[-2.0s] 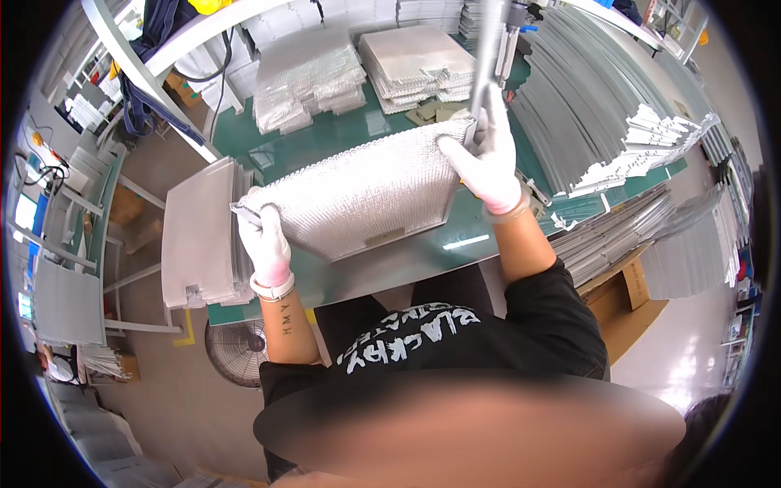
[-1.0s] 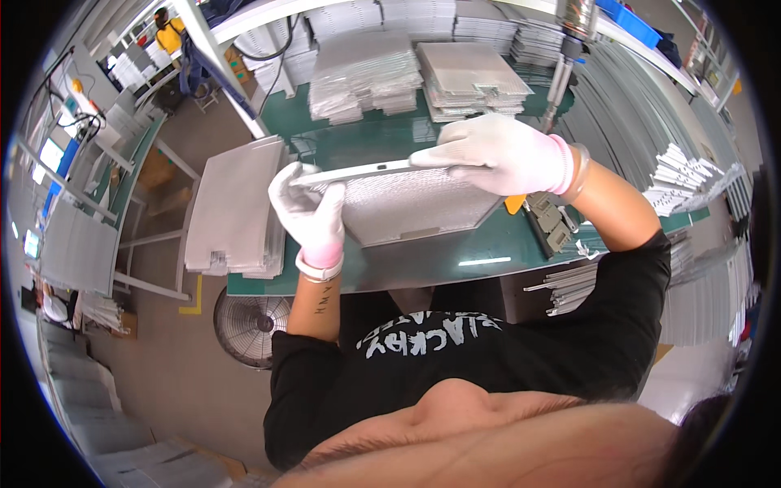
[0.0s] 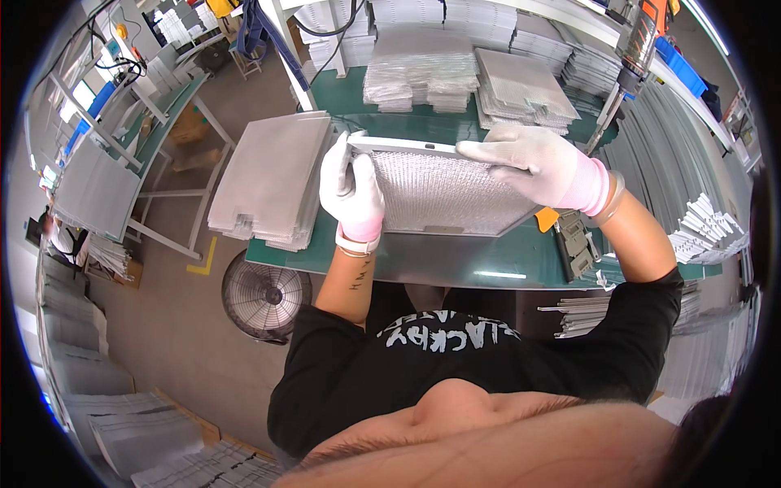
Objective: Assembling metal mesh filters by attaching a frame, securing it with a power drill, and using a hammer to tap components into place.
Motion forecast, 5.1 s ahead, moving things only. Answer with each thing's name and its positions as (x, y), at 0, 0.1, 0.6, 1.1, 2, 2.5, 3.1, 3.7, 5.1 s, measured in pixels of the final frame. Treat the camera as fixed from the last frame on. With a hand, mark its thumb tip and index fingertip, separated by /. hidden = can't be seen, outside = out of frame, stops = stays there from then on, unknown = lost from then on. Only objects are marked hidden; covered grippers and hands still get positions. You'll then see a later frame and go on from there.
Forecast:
framed metal mesh filter: (439, 190) (437, 192) (444, 191) (481, 202) (430, 161) (425, 162) (426, 170) (427, 161) (420, 156)
yellow-tipped hammer: hidden hidden hidden (553, 228) (589, 202) (658, 185) (550, 227) stops
power drill with screw feeder: (641, 46) (641, 46) (641, 46) (641, 46) (641, 46) (641, 46) (641, 46) (595, 82) (585, 121)
left hand: (371, 157)/(342, 134) (366, 159)/(335, 133) (357, 155)/(338, 135) (484, 171)/(517, 172) (534, 189)/(513, 172) (533, 188)/(509, 176) (528, 192)/(521, 192) (537, 180)/(525, 178) (533, 195)/(534, 183)
right hand: (503, 173)/(463, 147) (500, 172)/(459, 150) (532, 147)/(514, 114) (557, 248)/(564, 234) (609, 246)/(619, 202) (616, 239)/(629, 192) (618, 173)/(643, 159) (620, 7)/(613, 9) (582, 83)/(566, 52)

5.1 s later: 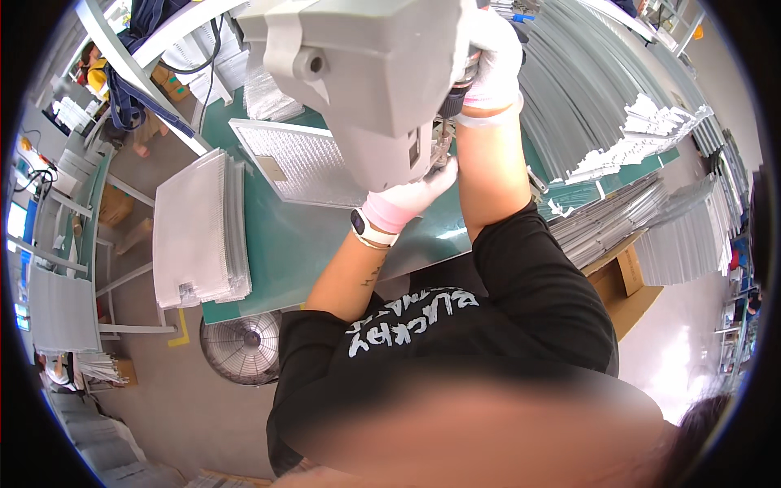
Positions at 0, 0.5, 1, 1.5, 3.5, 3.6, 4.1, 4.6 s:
framed metal mesh filter: (311, 165) (346, 224) (388, 269) (422, 273) (368, 235) stops
yellow-tipped hammer: (478, 182) (478, 182) (478, 182) (478, 182) (478, 182) (478, 182) (464, 170) (328, 180)
power drill with screw feeder: (461, 67) (534, 28) (488, 50) (414, 137) (561, 57) (587, 48) (459, 28) (459, 28)
left hand: (447, 158)/(443, 146) (389, 308)/(371, 306) (358, 253)/(345, 225) (393, 271)/(374, 274) (320, 196)/(306, 178) (304, 228)/(293, 211) (325, 324)/(335, 316) (313, 330)/(313, 317)
right hand: (454, 21)/outside outside outside (394, 116)/(392, 122) (566, 10)/outside (595, 36)/(608, 8) (489, 185)/(487, 166) (354, 197)/(336, 176)

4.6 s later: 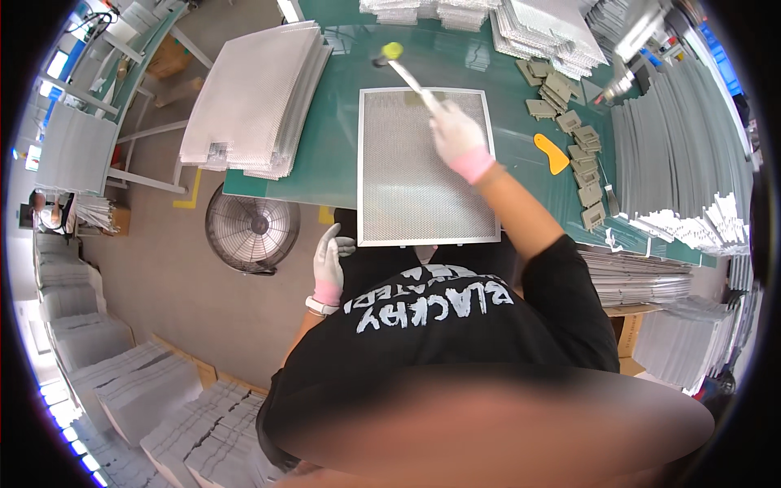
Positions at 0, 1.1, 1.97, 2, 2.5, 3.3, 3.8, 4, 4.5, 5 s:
framed metal mesh filter: (427, 168) (427, 168) (443, 138) (443, 137) (439, 143) (364, 100) (355, 92) (360, 90) (366, 85) (454, 185)
yellow-tipped hammer: (425, 95) (509, 119) (550, 210) (555, 211) (573, 204) (570, 207) (557, 164) (654, 168) (539, 154) (536, 159)
left hand: (333, 239)/(338, 225) (340, 228)/(344, 207) (391, 218)/(404, 168) (392, 218)/(404, 168) (371, 207)/(371, 198) (473, 115)/(469, 100) (478, 106)/(476, 83) (506, 117)/(484, 83) (480, 123)/(465, 104) (310, 144)/(367, 113)
right hand: (439, 125)/(431, 96) (515, 146)/(511, 119) (553, 240)/(559, 212) (554, 241)/(560, 213) (566, 226)/(579, 200) (526, 216)/(542, 192) (538, 197)/(561, 158) (610, 186)/(638, 148) (549, 184)/(551, 148) (550, 220)/(549, 202)

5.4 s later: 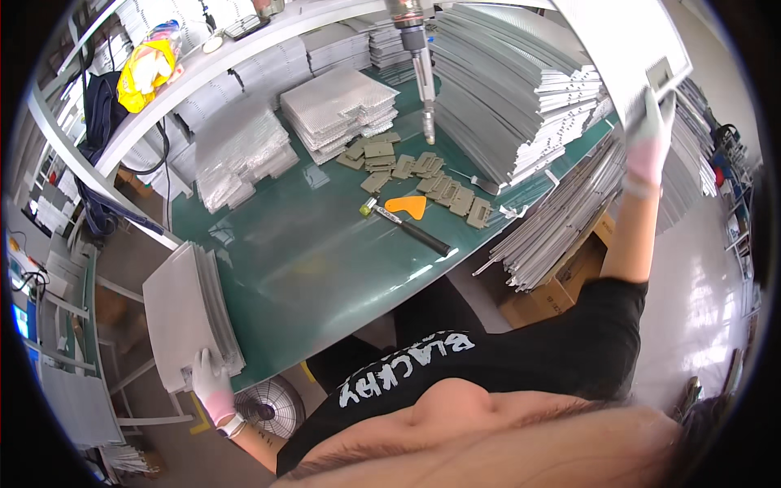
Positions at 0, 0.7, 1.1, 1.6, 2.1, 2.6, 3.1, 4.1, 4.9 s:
notched metal mesh sheet: (178, 315) (220, 282) (309, 269) (306, 271) (306, 271) (306, 271) (306, 271) hidden hidden
notched metal mesh sheet: hidden (234, 146) (234, 146) (225, 147) (204, 133) (247, 247) (298, 267) (304, 266) (304, 266)
left hand: (223, 375)/(204, 355) (249, 351)/(243, 337) (331, 309)/(310, 291) (312, 317)/(279, 301) (310, 315)/(279, 299) (257, 338)/(248, 310) (310, 323)/(273, 317) (307, 326)/(278, 308) (310, 323)/(289, 303)
right hand: (644, 91)/(651, 81) (489, 190)/(482, 174) (358, 268)/(344, 249) (262, 133)/(275, 118) (217, 100)/(227, 73) (357, 232)/(343, 211) (373, 269)/(362, 250) (344, 208)/(348, 201) (332, 119)/(346, 107)

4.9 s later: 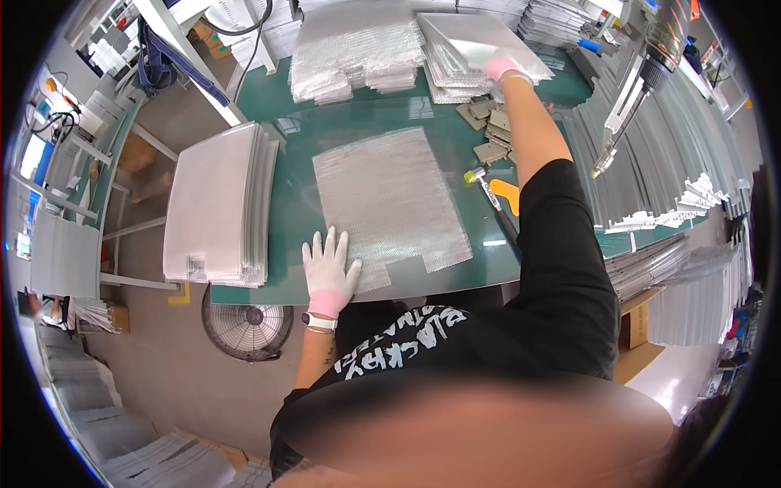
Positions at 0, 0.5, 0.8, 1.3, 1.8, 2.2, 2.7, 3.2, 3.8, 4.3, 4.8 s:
notched metal mesh sheet: (478, 44) (473, 44) (433, 74) (380, 202) (385, 207) (385, 206) (389, 211) (392, 239) stops
gray plastic latch: hidden hidden hidden hidden hidden hidden hidden (498, 145) (480, 157) (417, 312) (416, 310)
left hand: (355, 264)/(342, 233) (355, 262)/(341, 232) (361, 263)/(341, 226) (336, 257)/(316, 233) (361, 251)/(331, 223) (362, 251)/(331, 224) (357, 244)/(328, 216) (375, 288)/(353, 253) (377, 310)/(388, 306) (388, 308)/(398, 303) (406, 308)/(413, 309)
right hand: (467, 64)/(483, 60) (513, 43)/(542, 42) (480, 172)/(526, 124) (458, 232)/(481, 180) (440, 231)/(452, 193) (439, 227)/(447, 195) (444, 208)/(448, 191) (487, 141)/(499, 128) (479, 171)/(485, 149) (421, 308)/(416, 305) (432, 295)/(428, 296)

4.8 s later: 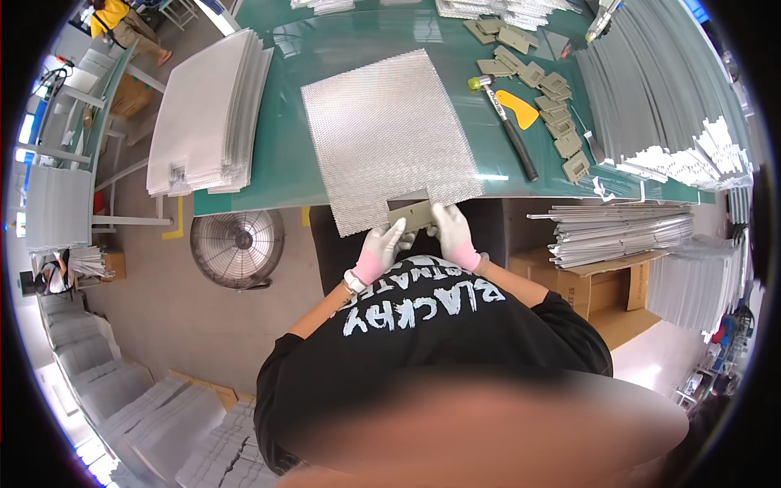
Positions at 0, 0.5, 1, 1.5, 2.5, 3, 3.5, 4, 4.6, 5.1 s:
notched metal mesh sheet: (388, 138) (388, 138) (402, 135) (412, 163) (403, 116) (403, 116) (403, 116) (393, 138) (362, 69) (375, 84)
gray plastic latch: (411, 217) (408, 216) (441, 212) (466, 220) (416, 170) (416, 170) (416, 170) (377, 201) (358, 120) (377, 129)
long aluminum frame strip: hidden hidden hidden hidden (460, 227) (484, 271) (437, 285) (476, 230) (461, 207) (477, 199)
left hand: (400, 219)/(409, 223) (392, 223)/(404, 221) (432, 186)/(440, 146) (449, 209)/(454, 173) (431, 224)/(439, 202) (266, 206)/(310, 222) (342, 234)/(368, 256) (432, 209)/(447, 206) (422, 108)/(424, 100) (435, 133)/(449, 122)
right hand: (430, 206)/(426, 209) (433, 205)/(427, 209) (453, 206)/(434, 213) (464, 206)/(458, 203) (429, 274)/(410, 247) (675, 247)/(665, 231) (504, 66)/(488, 72) (456, 172)/(448, 157) (456, 182)/(448, 156) (441, 104)/(439, 98)

